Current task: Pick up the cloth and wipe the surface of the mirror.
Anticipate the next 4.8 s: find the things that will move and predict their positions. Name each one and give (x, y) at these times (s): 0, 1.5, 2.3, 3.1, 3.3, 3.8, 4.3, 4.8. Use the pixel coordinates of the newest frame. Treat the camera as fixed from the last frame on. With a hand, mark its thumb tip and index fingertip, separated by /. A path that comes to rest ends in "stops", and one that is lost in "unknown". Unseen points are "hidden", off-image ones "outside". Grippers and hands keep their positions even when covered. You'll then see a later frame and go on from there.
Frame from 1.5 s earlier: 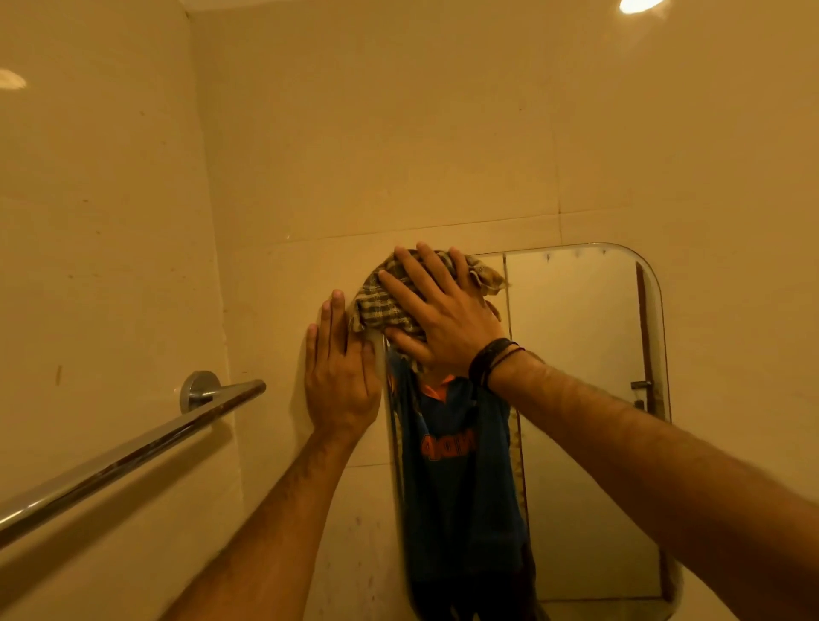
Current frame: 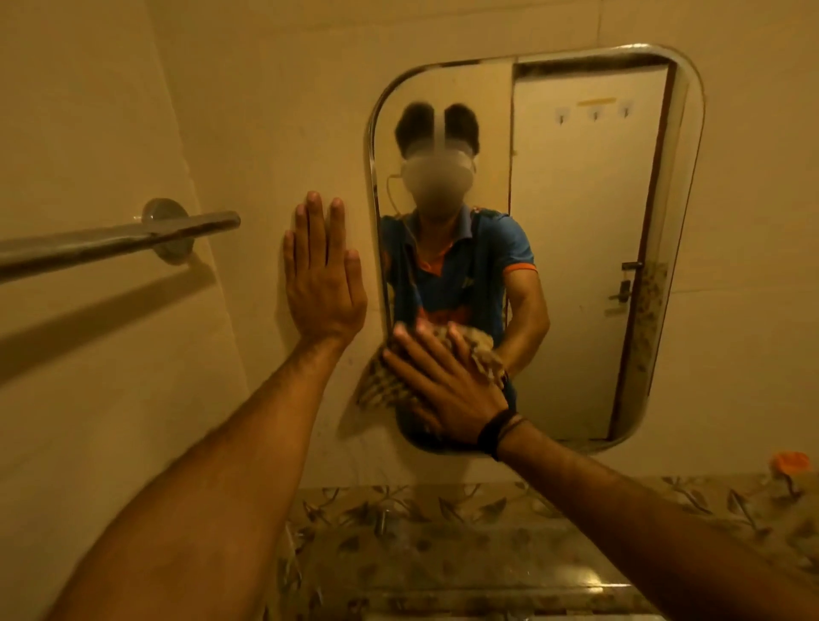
checkered cloth: (429, 369) (469, 443) (498, 415) (479, 432) (556, 443) (542, 427) (561, 422) (628, 355)
left hand: (345, 249)/(326, 203) (356, 315)/(328, 276) (355, 317)/(324, 279) (368, 325)/(327, 295) (367, 325)/(326, 296) (369, 325)/(326, 298) (371, 328)/(329, 304) (370, 328)/(329, 306)
right hand: (406, 391)/(392, 343) (446, 457)/(442, 415) (467, 434)/(464, 388) (460, 457)/(440, 417) (532, 463)/(518, 420) (510, 447)/(515, 397) (531, 446)/(534, 393) (591, 366)/(621, 318)

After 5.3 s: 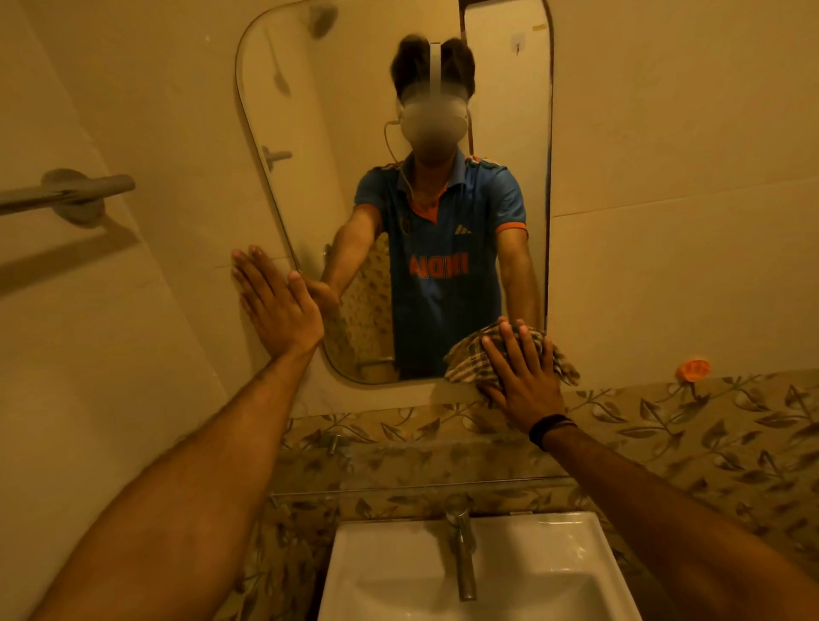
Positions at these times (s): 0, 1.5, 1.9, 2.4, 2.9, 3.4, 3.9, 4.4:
checkered cloth: (509, 355) (359, 164) (335, 164) (290, 84) (449, 0) (402, 31) (522, 142) (516, 74)
left hand: (288, 277)/(248, 259) (258, 201)/(230, 165) (257, 192)/(232, 152) (233, 134)/(199, 96) (264, 107)/(223, 62) (276, 105)/(230, 72) (277, 124)/(230, 91) (283, 185)/(243, 152)
right hand: (482, 374)/(491, 334) (322, 199)/(321, 133) (305, 199)/(287, 133) (265, 133)/(242, 61) (392, 19)/outside (357, 75)/outside (475, 159)/(501, 100) (456, 97)/(484, 24)

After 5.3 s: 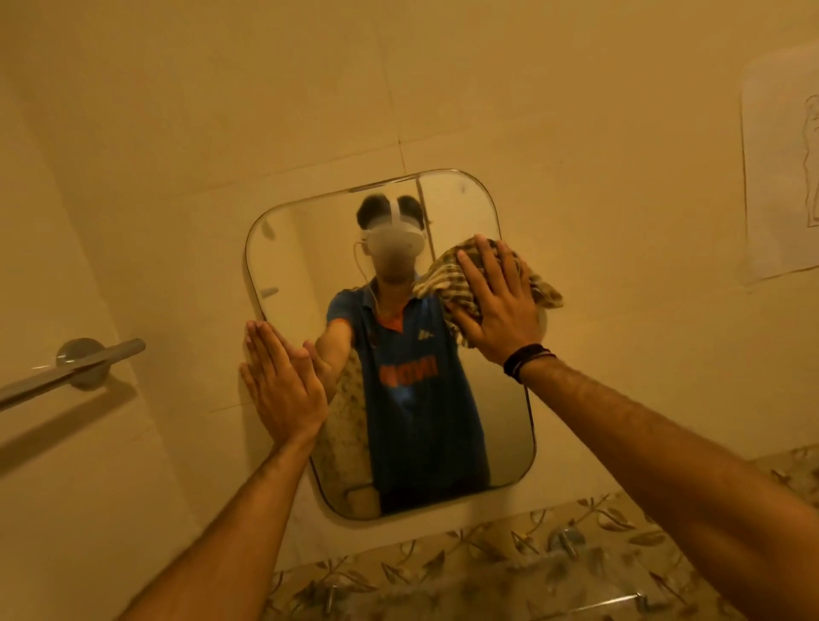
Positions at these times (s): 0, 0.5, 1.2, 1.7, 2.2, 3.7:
checkered cloth: (486, 282) (463, 430) (373, 479) (348, 441) (431, 529) outside
left hand: (296, 352)/(258, 329) (295, 384)/(264, 354) (277, 428)/(263, 388) (285, 432)/(266, 396) (304, 457)/(274, 424) outside
right hand: (452, 301)/(467, 253) (431, 447)/(440, 397) (354, 509)/(334, 469) (317, 473)/(309, 428) (438, 566)/(397, 529) outside

